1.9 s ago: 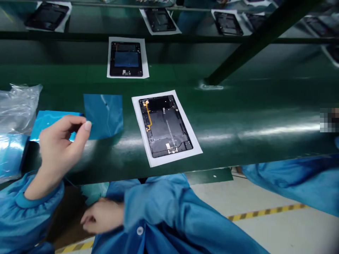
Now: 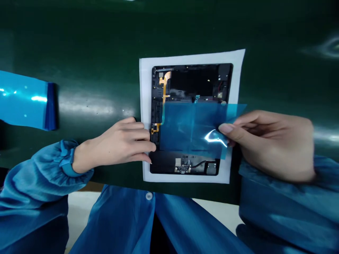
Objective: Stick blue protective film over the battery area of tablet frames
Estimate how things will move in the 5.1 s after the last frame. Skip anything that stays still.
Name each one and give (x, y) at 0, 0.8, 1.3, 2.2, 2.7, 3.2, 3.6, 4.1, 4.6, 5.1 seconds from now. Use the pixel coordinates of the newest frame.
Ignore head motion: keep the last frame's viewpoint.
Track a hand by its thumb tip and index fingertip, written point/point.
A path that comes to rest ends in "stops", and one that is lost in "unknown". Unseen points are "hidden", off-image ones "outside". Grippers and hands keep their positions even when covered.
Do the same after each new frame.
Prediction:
black tablet frame on white sheet: (190, 119) (190, 118) (190, 118) (189, 121) (188, 122) (187, 123) (189, 122) (191, 121) (191, 123) (195, 124)
blue protective film: (197, 130) (196, 129) (196, 129) (195, 129) (193, 128) (192, 128) (193, 127) (205, 128) (200, 132) (201, 125)
left hand: (154, 159)/(152, 151) (154, 160)/(152, 149) (156, 160)/(152, 149) (154, 160)/(152, 150) (153, 160)/(152, 150) (154, 162)/(152, 150) (156, 164)/(155, 149) (198, 131)/(212, 127) (176, 120)/(183, 92) (173, 154)/(169, 84)
right hand: (218, 125)/(224, 128) (213, 125)/(223, 128) (212, 125)/(222, 129) (212, 125)/(222, 127) (214, 124)/(220, 127) (213, 124)/(219, 126) (215, 124)/(219, 116) (269, 103)/(259, 109) (220, 142)/(211, 130) (178, 144)/(176, 124)

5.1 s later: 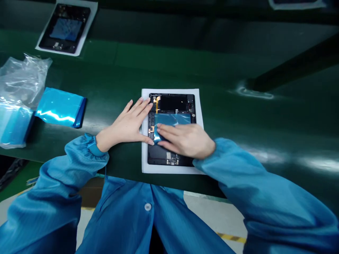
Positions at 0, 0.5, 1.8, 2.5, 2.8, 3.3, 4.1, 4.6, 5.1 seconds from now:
left hand: (155, 144)/(152, 103) (156, 146)/(152, 103) (156, 145)/(153, 102) (155, 145)/(153, 102) (155, 146)/(154, 103) (156, 145)/(153, 102) (156, 143)/(154, 103) (167, 95)/(165, 85) (173, 89)/(177, 87)
right hand: (159, 138)/(158, 127) (162, 134)/(161, 122) (172, 152)/(171, 139) (184, 131)/(182, 121) (187, 151)/(186, 144) (181, 146)/(181, 139) (166, 130)/(167, 121) (197, 122)/(197, 115) (198, 142)/(201, 131)

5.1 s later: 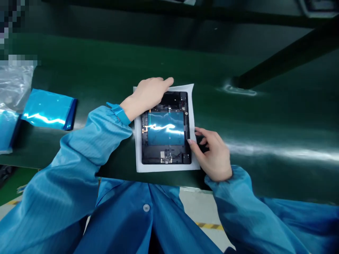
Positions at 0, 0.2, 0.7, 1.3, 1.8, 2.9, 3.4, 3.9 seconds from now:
black tablet frame on white sheet: (166, 128) (167, 127) (172, 124) (168, 124) (166, 125) (157, 12) stops
blue protective film: (166, 128) (167, 129) (171, 128) (168, 127) (166, 127) (155, 15) stops
left hand: (164, 89)/(168, 87) (169, 86)/(173, 87) (174, 81)/(176, 84) (168, 85)/(169, 88) (166, 86)/(167, 91) (165, 117)/(172, 108) (164, 117)/(177, 109) (165, 118)/(182, 109)
right hand: (190, 140)/(192, 129) (192, 141)/(193, 130) (196, 147)/(199, 132) (193, 150)/(191, 146) (192, 149)/(190, 145) (159, 101)/(158, 93) (145, 112)/(145, 100) (146, 115)/(146, 110)

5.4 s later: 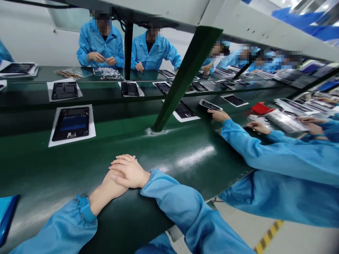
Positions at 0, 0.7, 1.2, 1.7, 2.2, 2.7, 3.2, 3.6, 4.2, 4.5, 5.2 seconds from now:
black tablet frame on white sheet: (183, 110) (183, 110) (183, 110) (183, 110) (183, 110) (183, 110) (183, 110) (183, 110) (183, 110) (183, 110) (149, 115)
left hand: (133, 172)/(140, 160) (133, 173)/(137, 161) (133, 172)/(140, 160) (133, 172)/(139, 161) (133, 172)/(139, 161) (133, 172)/(140, 160) (134, 174)/(138, 160) (134, 173)/(139, 160) (136, 172)/(139, 160) (136, 173)/(140, 160) (141, 178)/(140, 162)
right hand: (112, 180)/(107, 170) (111, 180)/(109, 169) (112, 178)/(109, 168) (111, 179)/(109, 168) (111, 178)/(109, 168) (112, 179)/(109, 169) (113, 177)/(110, 169) (113, 177)/(110, 169) (114, 177)/(109, 169) (114, 177)/(110, 170) (142, 124)/(145, 122)

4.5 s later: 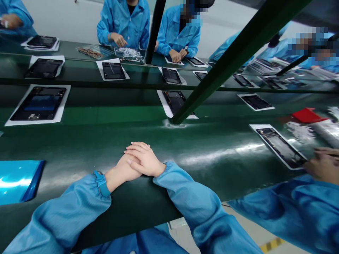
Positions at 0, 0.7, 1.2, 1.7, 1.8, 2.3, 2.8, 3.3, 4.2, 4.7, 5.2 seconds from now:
black tablet frame on white sheet: (177, 103) (170, 104) (160, 103) (140, 121) (140, 122) (133, 168) (130, 173) (128, 166) (133, 158) stops
blue protective film: hidden hidden hidden hidden hidden hidden hidden (1, 187) (68, 192) (74, 198) (31, 167)
left hand: (148, 161)/(153, 149) (152, 166)/(152, 151) (140, 142)/(140, 134) (132, 117)/(134, 119) (134, 119)/(135, 120) (117, 182)/(118, 171) (116, 192)/(121, 181) (52, 169)/(40, 166) (82, 204)/(78, 211) (81, 209)/(74, 218) (16, 170)/(4, 179)
right hand: (127, 161)/(124, 153) (159, 114)/(162, 112) (157, 108)/(156, 105) (134, 134)/(131, 130) (133, 140)/(130, 136) (143, 146)/(143, 149) (143, 154)/(143, 151) (140, 154)/(143, 150) (64, 227)/(77, 192) (72, 226)/(80, 209) outside

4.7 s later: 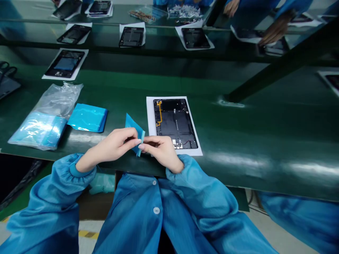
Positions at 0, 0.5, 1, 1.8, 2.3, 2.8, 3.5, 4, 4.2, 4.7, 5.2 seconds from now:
blue protective film: (135, 133) (106, 105) (123, 114) (158, 138) (180, 117) (177, 124) (175, 128) (176, 131) stops
pale translucent film backing: hidden (95, 185) (104, 180) (104, 180) hidden hidden hidden hidden hidden hidden hidden
left hand: (140, 140)/(134, 145) (100, 104)/(93, 109) (113, 120)/(109, 126) (149, 137)/(150, 135) (159, 128)/(161, 122) (157, 153)/(154, 147) (155, 148)/(153, 146) stops
right hand: (136, 147)/(136, 143) (102, 195)/(102, 197) unknown

